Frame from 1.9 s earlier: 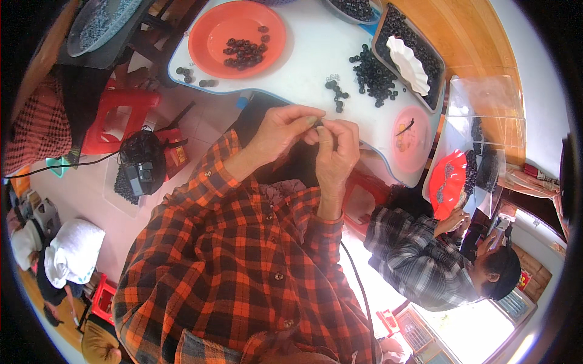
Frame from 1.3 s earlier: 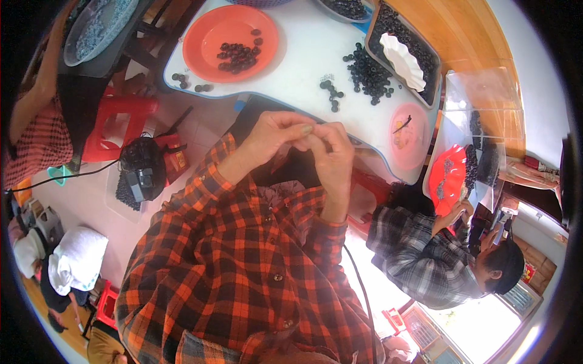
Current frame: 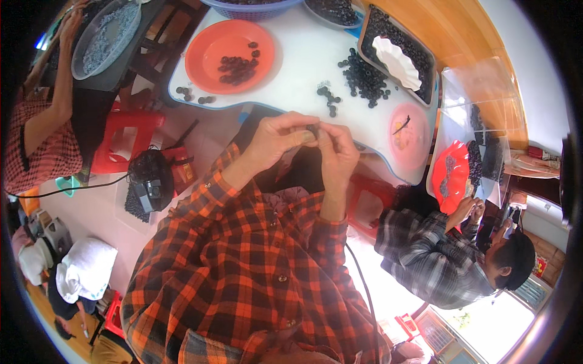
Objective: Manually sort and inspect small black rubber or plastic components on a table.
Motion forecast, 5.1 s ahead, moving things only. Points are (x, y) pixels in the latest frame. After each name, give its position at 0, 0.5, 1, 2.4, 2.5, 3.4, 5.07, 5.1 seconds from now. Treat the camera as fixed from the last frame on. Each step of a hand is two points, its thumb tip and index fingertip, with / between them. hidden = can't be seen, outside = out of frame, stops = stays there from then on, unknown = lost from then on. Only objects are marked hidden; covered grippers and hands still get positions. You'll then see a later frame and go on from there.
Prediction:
left hand: (307, 135)/(315, 120) (303, 129)/(311, 120) (253, 69)/(251, 60) (322, 103)/(320, 105) (321, 113)/(320, 118) (336, 101)/(337, 93) (318, 112)/(327, 112) (318, 113)/(327, 112)
right hand: (320, 131)/(321, 126) (319, 128)/(319, 126) (347, 115)/(350, 113) (341, 122)/(343, 117) (334, 125)/(337, 120) (344, 124)/(347, 122) (332, 125)/(335, 121) (331, 125)/(335, 120)

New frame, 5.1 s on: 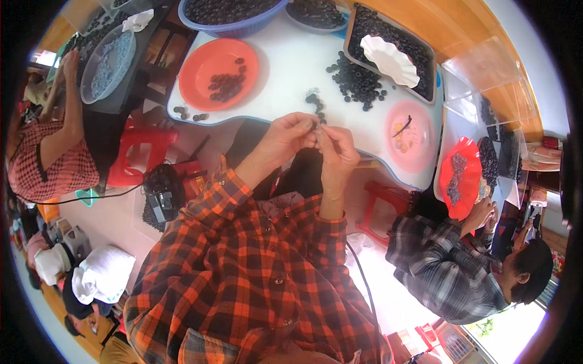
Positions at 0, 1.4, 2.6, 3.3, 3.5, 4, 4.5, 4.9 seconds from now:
small black round component: (314, 126) (304, 133) (299, 134) (292, 130) (293, 126) (295, 130) stops
left hand: (306, 121)/(316, 120) (296, 128)/(306, 127) (290, 129)/(301, 129) (283, 126)/(295, 124) (283, 123)/(295, 121) (285, 124)/(297, 122) (287, 128)/(297, 123) (288, 131)/(298, 126)
right hand: (320, 132)/(324, 128) (322, 119)/(324, 114) (313, 121)/(316, 116) (309, 121)/(311, 117) (308, 125)/(308, 121) (302, 132)/(304, 128) (301, 134)/(303, 130) (302, 136)/(303, 132)

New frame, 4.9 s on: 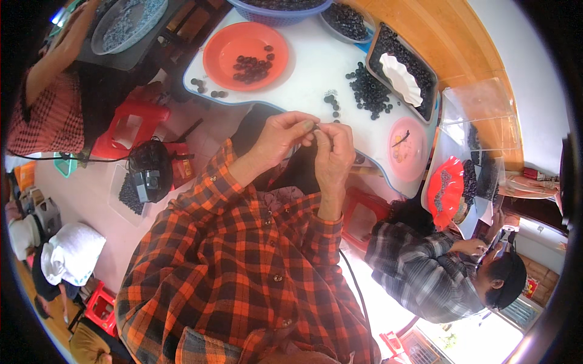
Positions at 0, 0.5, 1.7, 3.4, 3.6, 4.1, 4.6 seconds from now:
small black round component: (314, 126) (313, 127) (309, 126) (298, 137) (297, 138) (297, 133) hidden
left hand: (309, 124)/(317, 121) (307, 124)/(317, 123) (299, 123)/(310, 118) (292, 133)/(301, 130) (291, 132)/(302, 130) (294, 127)/(302, 125) (267, 67)/(266, 62)
right hand: (322, 131)/(325, 127) (317, 133)/(321, 127) (315, 131)/(316, 128) (308, 145)/(309, 140) (312, 145)/(313, 140) (311, 142)/(311, 137) (334, 127)/(336, 123)

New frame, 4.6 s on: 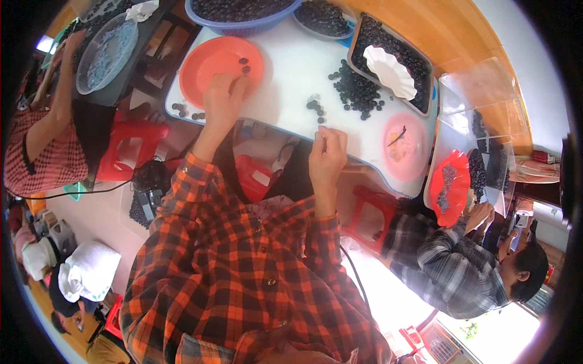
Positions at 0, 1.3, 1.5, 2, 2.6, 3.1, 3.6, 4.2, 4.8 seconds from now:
small black round component: hidden hidden hidden hidden (276, 116) (284, 129) (290, 133) (295, 136) (294, 137)
left hand: (243, 81)/(242, 76) (301, 110)/(301, 100) (295, 108)/(298, 97) (280, 109)/(283, 100) (267, 116)/(278, 107) (276, 127)/(286, 117) (279, 132)/(290, 125) (287, 134)/(294, 128) (288, 136)/(293, 129)
right hand: (321, 134)/(322, 128) (324, 116)/(329, 107) (323, 118)/(326, 109) (306, 111)/(305, 104) (295, 110)/(297, 108) (305, 129)/(306, 121) (306, 135)/(306, 129) (300, 137)/(301, 130) (300, 141)/(299, 134)

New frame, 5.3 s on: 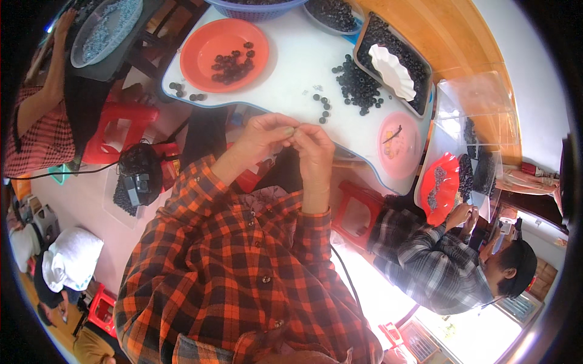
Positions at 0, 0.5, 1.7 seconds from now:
right hand: (298, 131)/(299, 128) (299, 131)/(300, 128) (352, 110)/(353, 97)

